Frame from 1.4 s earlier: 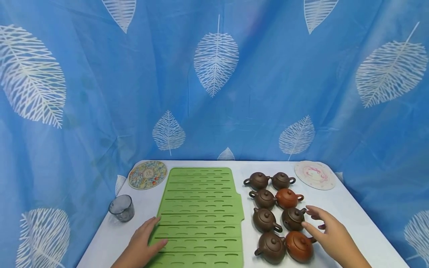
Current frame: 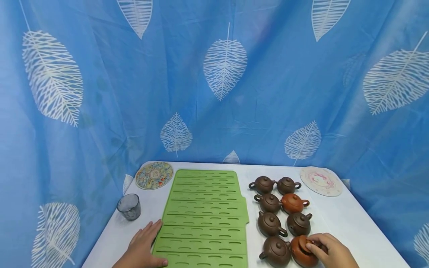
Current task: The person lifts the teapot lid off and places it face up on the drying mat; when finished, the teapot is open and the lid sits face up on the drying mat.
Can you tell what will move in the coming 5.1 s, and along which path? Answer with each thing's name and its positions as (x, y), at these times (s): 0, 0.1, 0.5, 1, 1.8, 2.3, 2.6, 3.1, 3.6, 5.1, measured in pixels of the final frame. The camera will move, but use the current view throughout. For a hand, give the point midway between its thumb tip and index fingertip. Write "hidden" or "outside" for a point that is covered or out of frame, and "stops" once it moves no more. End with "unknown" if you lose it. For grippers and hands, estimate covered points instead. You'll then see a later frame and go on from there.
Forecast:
reddish clay teapot lid: (306, 243) (305, 243) (295, 238) (272, 227) (239, 212) (221, 215) (207, 220) (183, 232) (167, 246) (176, 245)
left hand: (165, 242) (165, 242) (165, 243) (165, 248) stops
right hand: (308, 246) (308, 244) (298, 241) (277, 228) (240, 215) (222, 218) (206, 223) (184, 235) (170, 250) (204, 245)

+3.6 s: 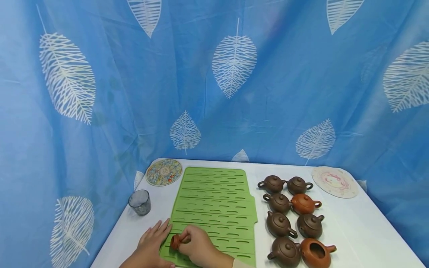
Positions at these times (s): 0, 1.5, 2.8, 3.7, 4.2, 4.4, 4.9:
reddish clay teapot lid: (176, 242) (184, 241) stops
dark brown teapot lid: (287, 248) (287, 248) (287, 248) (287, 247) (287, 243) (288, 238) (288, 239)
right hand: (178, 246) (211, 243) (288, 241) (288, 250) (291, 246) stops

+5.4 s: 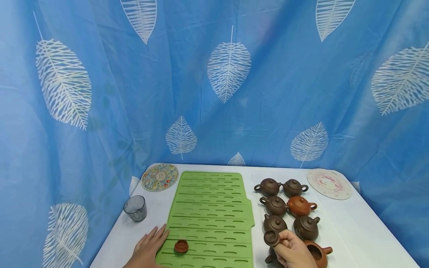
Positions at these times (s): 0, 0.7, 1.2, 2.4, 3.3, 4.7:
dark brown teapot lid: (271, 237) (235, 231) (214, 233) (195, 246) stops
right hand: (273, 242) (238, 234) (215, 236) (200, 251) (206, 254) (274, 218)

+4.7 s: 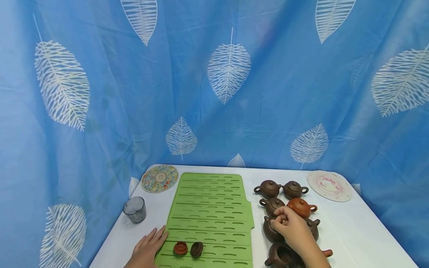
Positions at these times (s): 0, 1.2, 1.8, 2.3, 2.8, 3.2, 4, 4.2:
dark brown teapot lid: (275, 225) (276, 224) (279, 217) (281, 214) (275, 213) (268, 213) (244, 219) (234, 224)
right hand: (274, 220) (279, 227) (281, 219) (281, 216) (276, 214) (267, 215) (244, 219) (234, 226)

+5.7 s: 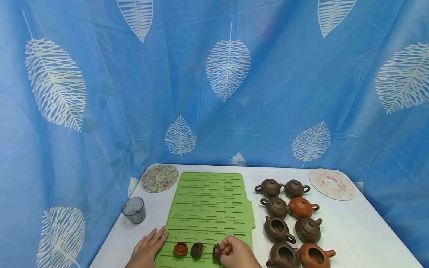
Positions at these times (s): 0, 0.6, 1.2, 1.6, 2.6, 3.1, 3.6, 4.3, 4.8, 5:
dark brown teapot lid: (309, 225) (309, 225) (309, 225) (309, 225) (309, 225) (309, 225) (309, 224) (316, 215) (320, 219) (321, 217)
right hand: (223, 258) (226, 258) (228, 257) (253, 232) (312, 216) (309, 223) (310, 225) (321, 220) stops

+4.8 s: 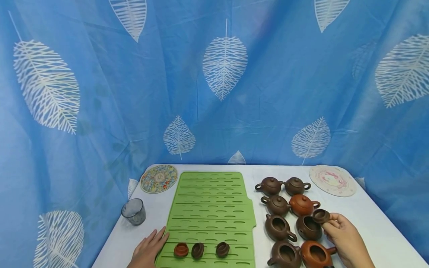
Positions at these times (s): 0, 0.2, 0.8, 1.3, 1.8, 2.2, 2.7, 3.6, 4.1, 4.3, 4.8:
dark brown teapot lid: (321, 216) (322, 215) (316, 210) (297, 208) (275, 205) (255, 204) (227, 204) (185, 222) (184, 231) stops
right hand: (323, 219) (324, 217) (318, 214) (297, 210) (277, 209) (257, 209) (229, 208) (189, 226) (189, 235) stops

